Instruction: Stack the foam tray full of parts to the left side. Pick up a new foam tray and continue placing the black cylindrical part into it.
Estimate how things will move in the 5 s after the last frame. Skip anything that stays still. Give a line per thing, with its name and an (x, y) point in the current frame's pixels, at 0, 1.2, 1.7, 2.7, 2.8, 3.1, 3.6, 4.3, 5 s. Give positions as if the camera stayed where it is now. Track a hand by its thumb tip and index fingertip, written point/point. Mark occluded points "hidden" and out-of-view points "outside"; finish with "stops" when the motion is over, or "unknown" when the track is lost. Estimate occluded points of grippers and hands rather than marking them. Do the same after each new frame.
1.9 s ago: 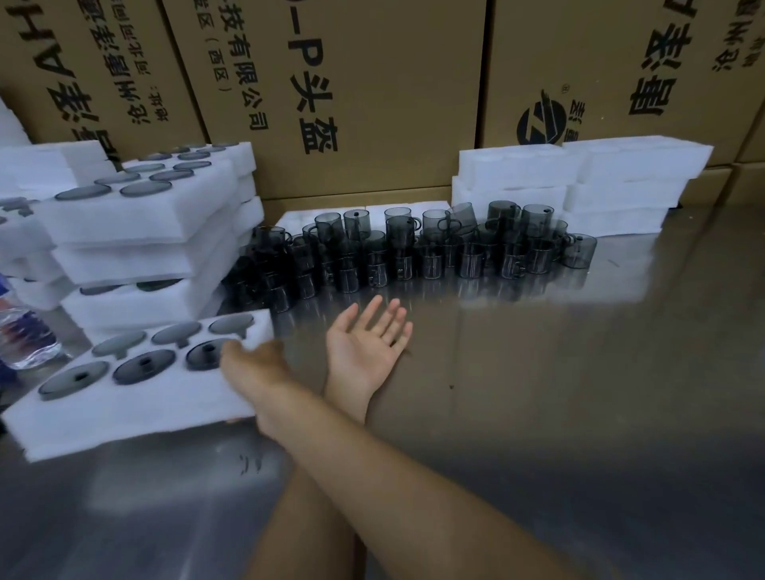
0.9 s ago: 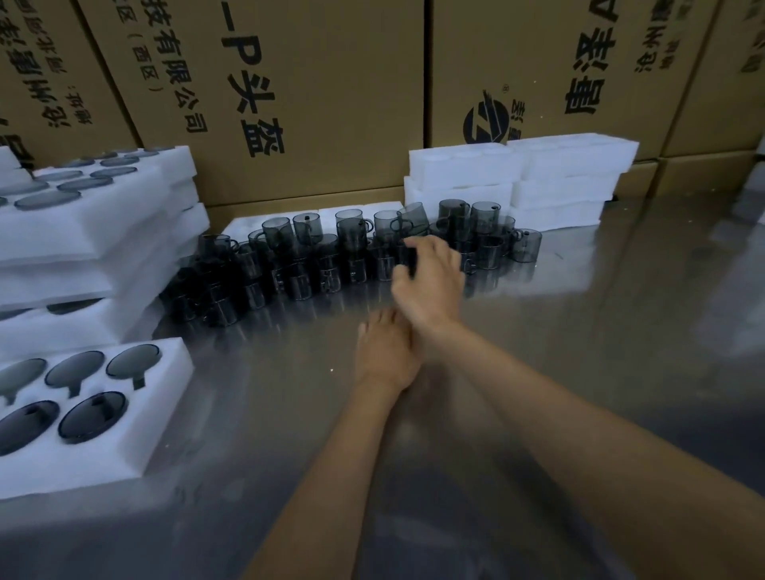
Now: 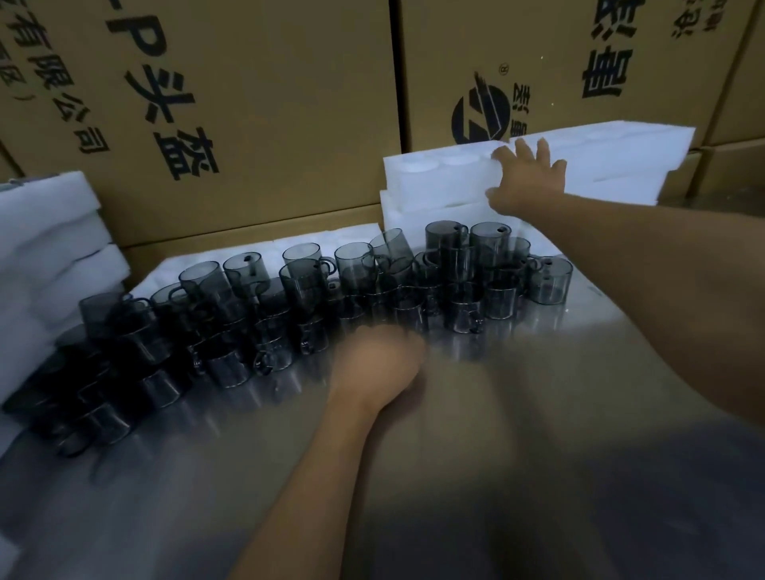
white six-slot foam tray: (452, 178) outside (365, 539) outside stops
smoky black glass cup with handle: hidden hidden (469, 311) (574, 341) (492, 372) (293, 538) (293, 522) (290, 517) (281, 539)
left hand: (413, 333)/(387, 363) (199, 465)/(242, 465) (260, 440)/(252, 412) (257, 538)/(247, 496) (237, 533)/(216, 472) outside/(225, 466) outside/(227, 473) outside/(252, 466) (218, 529)/(242, 459)
right hand: (498, 190)/(498, 152) (524, 502)/(525, 455) (464, 320)/(486, 334) (601, 417)/(597, 422) (526, 469)/(535, 485) outside outside outside outside/(292, 527)

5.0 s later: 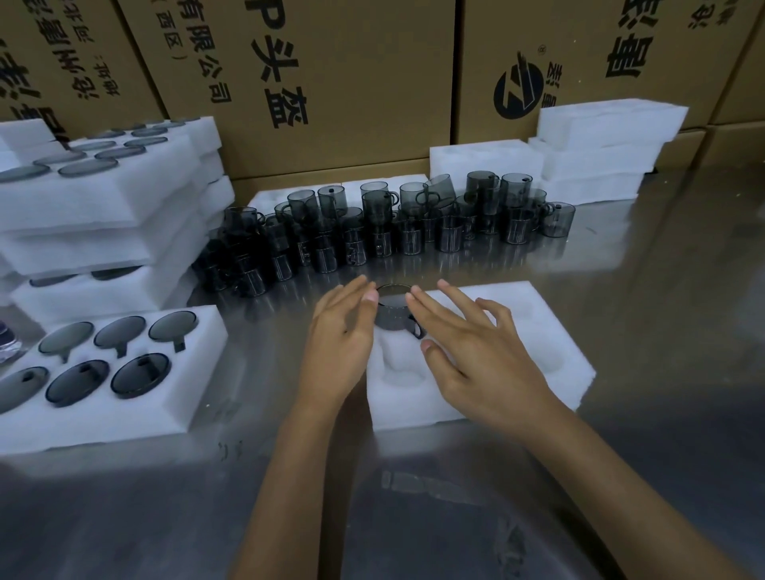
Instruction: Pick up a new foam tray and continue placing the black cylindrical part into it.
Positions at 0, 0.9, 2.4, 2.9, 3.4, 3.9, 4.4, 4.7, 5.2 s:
smoky black glass cup with handle: hidden hidden (430, 272) (445, 284) (456, 293) (454, 297) (453, 296) (454, 302) (452, 306)
left hand: (371, 291)/(372, 273) (365, 304)/(367, 288) (438, 301)/(424, 233) (438, 316)/(448, 245) (438, 321)/(444, 253) (443, 309)/(440, 251) (441, 316)/(437, 259) (434, 307)/(444, 268) (434, 295)/(446, 275)
right hand: (427, 337)/(407, 292) (416, 286)/(398, 273) (430, 299)/(445, 263) (460, 305)/(475, 306) (486, 307)/(478, 315) (483, 306)/(473, 277) (479, 305)/(472, 276) (498, 310)/(473, 292) (518, 320)/(474, 299)

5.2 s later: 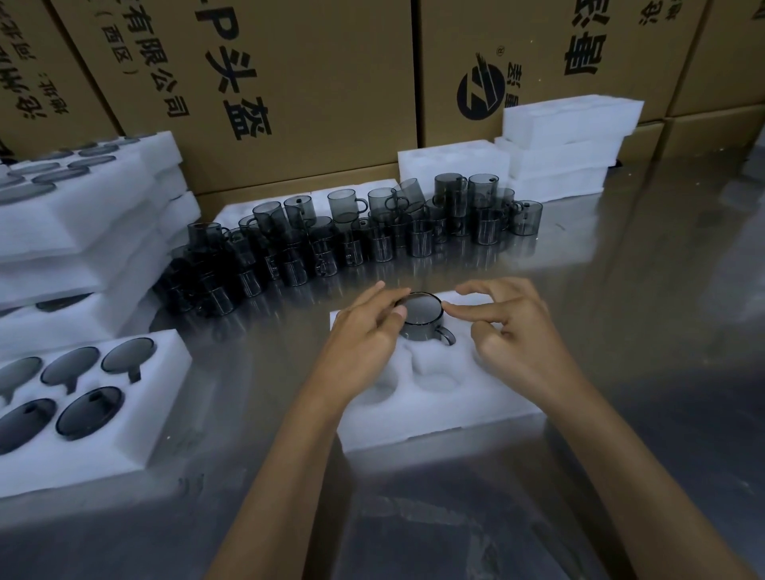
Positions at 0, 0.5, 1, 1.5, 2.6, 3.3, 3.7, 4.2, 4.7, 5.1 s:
smoky black glass cup with handle: hidden hidden hidden hidden (319, 259) (386, 235) (500, 266) (473, 286) (467, 296) (465, 301)
left hand: (400, 305)/(412, 284) (408, 313)/(413, 293) (410, 324)/(412, 298) (379, 335)/(403, 323) (323, 268)/(319, 273) (400, 267)/(392, 258) (505, 313)/(505, 305) (480, 314)/(465, 254) (478, 312)/(463, 256) (463, 299)/(456, 269)
right hand: (486, 325)/(441, 306) (475, 333)/(444, 324) (465, 340)/(433, 337) (466, 341)/(435, 334) (491, 305)/(483, 291) (496, 271)/(501, 249) (510, 264)/(505, 241) (507, 272)/(489, 247) (494, 292)/(475, 268) (489, 295)/(474, 276)

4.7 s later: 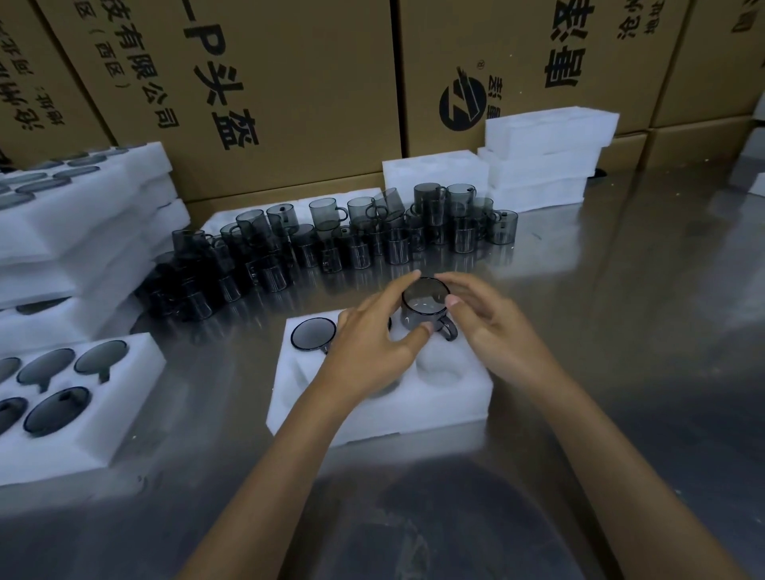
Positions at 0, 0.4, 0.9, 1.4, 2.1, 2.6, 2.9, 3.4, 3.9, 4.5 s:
smoky black glass cup with handle: (361, 213) (361, 213) (361, 213) (361, 213) (361, 213) (361, 213) (362, 212) (362, 205) (392, 304) (439, 348)
left hand: (431, 319)/(420, 266) (419, 307)/(416, 277) (415, 331)/(415, 283) (400, 340)/(418, 306) (387, 304)/(407, 269) (367, 216)/(361, 201) (365, 214)/(364, 215) (387, 219)/(359, 174) (444, 310)/(385, 288) (424, 342)/(431, 318)
right hand: (448, 301)/(431, 277) (444, 303)/(432, 284) (453, 327)/(423, 290) (460, 329)/(419, 317) (496, 306)/(470, 284) (483, 274)/(479, 261) (486, 274)/(480, 264) (484, 279)/(478, 267) (407, 355)/(420, 294) (459, 366)/(435, 323)

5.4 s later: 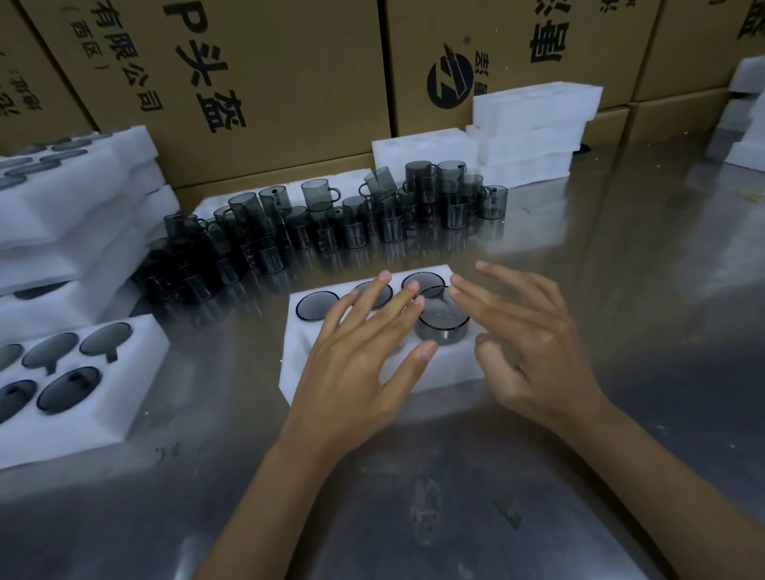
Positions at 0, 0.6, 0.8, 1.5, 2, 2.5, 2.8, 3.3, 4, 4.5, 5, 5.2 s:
smoky black glass cup with handle: hidden hidden hidden hidden hidden hidden hidden hidden hidden (228, 218) (243, 180) (309, 193)
left hand: (430, 341)/(420, 293) (416, 336)/(420, 311) (415, 338)/(419, 313) (458, 337)/(426, 272) (458, 323)/(439, 287) (454, 336)/(427, 287) (448, 339)/(426, 309) (448, 345)/(422, 311) (258, 220)/(234, 200) (231, 230)/(230, 216) (235, 193)/(235, 185) (295, 210)/(294, 198)
right hand: (485, 329)/(455, 290) (488, 337)/(459, 318) (484, 334)/(460, 322) (473, 336)/(459, 325) (455, 319)/(457, 296) (459, 332)/(453, 291) (455, 340)/(446, 300) (471, 316)/(449, 314) (475, 253)/(468, 282) (470, 248)/(461, 270) (469, 251)/(456, 268) (480, 248)/(462, 249)

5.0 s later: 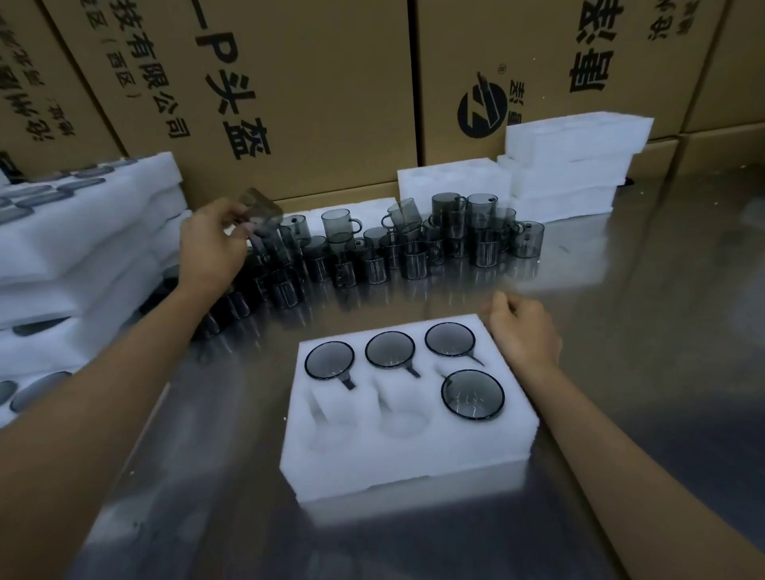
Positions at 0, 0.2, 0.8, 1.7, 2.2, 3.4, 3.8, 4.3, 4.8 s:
smoky black glass cup with handle: (259, 212) (326, 231) (384, 339) (397, 396) (399, 410) (398, 401) stops
smoky black glass cup with handle: (263, 239) (263, 239) (263, 239) (263, 239) (263, 239) (263, 239) (265, 238) (287, 228) (324, 290)
left hand: (250, 225)/(250, 217) (309, 250)/(309, 237) (367, 378)/(374, 342) (377, 408)/(379, 368) (359, 416)/(373, 411) (287, 266)/(281, 256) (276, 257)/(263, 238) (275, 237)/(277, 235) (322, 333)/(313, 319)
right hand: (502, 297)/(486, 315) (516, 296)/(495, 296) (378, 381)/(380, 302) (385, 432)/(382, 369) (449, 428)/(422, 412) (376, 302)/(372, 297) (378, 315)/(387, 338) (381, 315)/(386, 336) (357, 336)/(363, 253)

